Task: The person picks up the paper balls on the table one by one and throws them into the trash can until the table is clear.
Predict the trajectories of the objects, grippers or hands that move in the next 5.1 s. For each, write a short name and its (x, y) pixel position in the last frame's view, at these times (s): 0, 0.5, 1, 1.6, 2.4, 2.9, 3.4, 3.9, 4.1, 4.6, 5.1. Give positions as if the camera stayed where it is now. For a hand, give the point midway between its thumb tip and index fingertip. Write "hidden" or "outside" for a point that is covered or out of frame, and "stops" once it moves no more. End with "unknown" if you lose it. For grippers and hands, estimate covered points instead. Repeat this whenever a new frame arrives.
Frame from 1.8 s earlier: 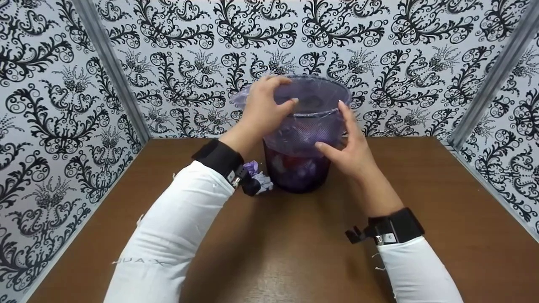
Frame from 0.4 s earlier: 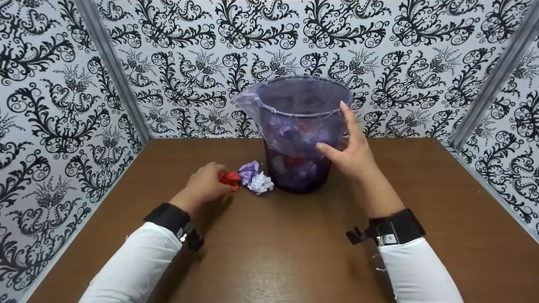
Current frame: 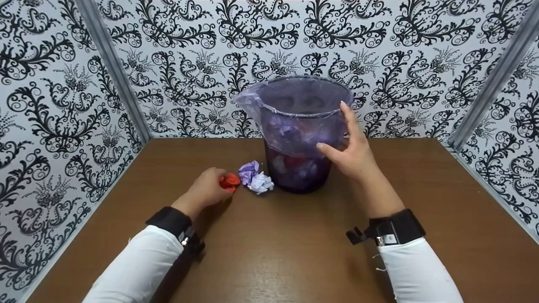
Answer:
red crumpled paper ball: (229, 180) (228, 182) (227, 164) (217, 128) (240, 76) (276, 80) (285, 89) (287, 93) (291, 93) (311, 134) (311, 134)
left hand: (233, 189) (226, 189) (227, 171) (219, 135) (242, 84) (275, 86) (285, 95) (284, 91) (284, 90) (263, 98) (240, 141)

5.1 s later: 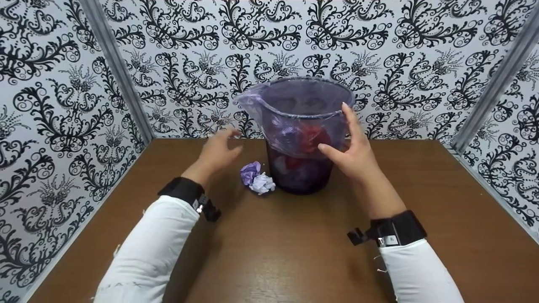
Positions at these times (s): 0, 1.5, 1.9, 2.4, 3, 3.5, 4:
purple crumpled paper ball: (250, 173) (240, 174) (231, 172) (226, 151) (235, 102) (267, 80) (276, 90)
left hand: (242, 142) (241, 179) (234, 178) (228, 156) (240, 107) (269, 87) (277, 94)

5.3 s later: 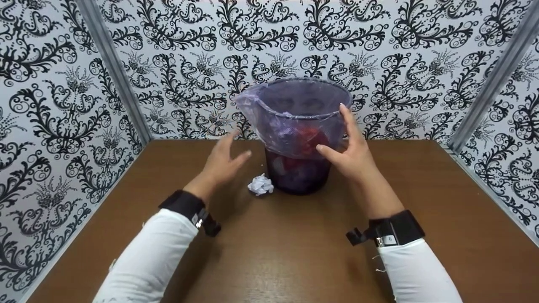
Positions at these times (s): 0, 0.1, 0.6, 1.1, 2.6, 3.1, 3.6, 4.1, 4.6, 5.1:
white crumpled paper ball: (260, 185) (260, 185) (265, 184) (264, 187) (216, 94) (269, 75) (292, 86) (293, 87) (291, 101) (289, 114)
left hand: (247, 142) (251, 155) (265, 184) (262, 191) (220, 101) (271, 81) (292, 92) (294, 92) (291, 102) (281, 116)

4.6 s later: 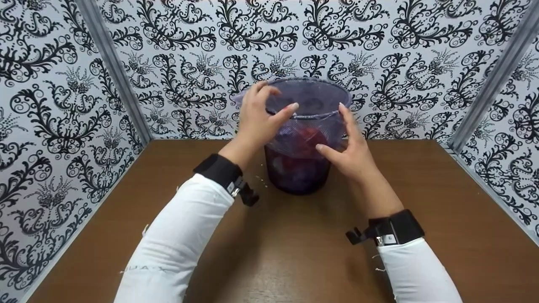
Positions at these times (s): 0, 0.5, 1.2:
white crumpled paper ball: (290, 101) (288, 114) (288, 114)
left hand: (290, 102) (280, 116) (281, 117)

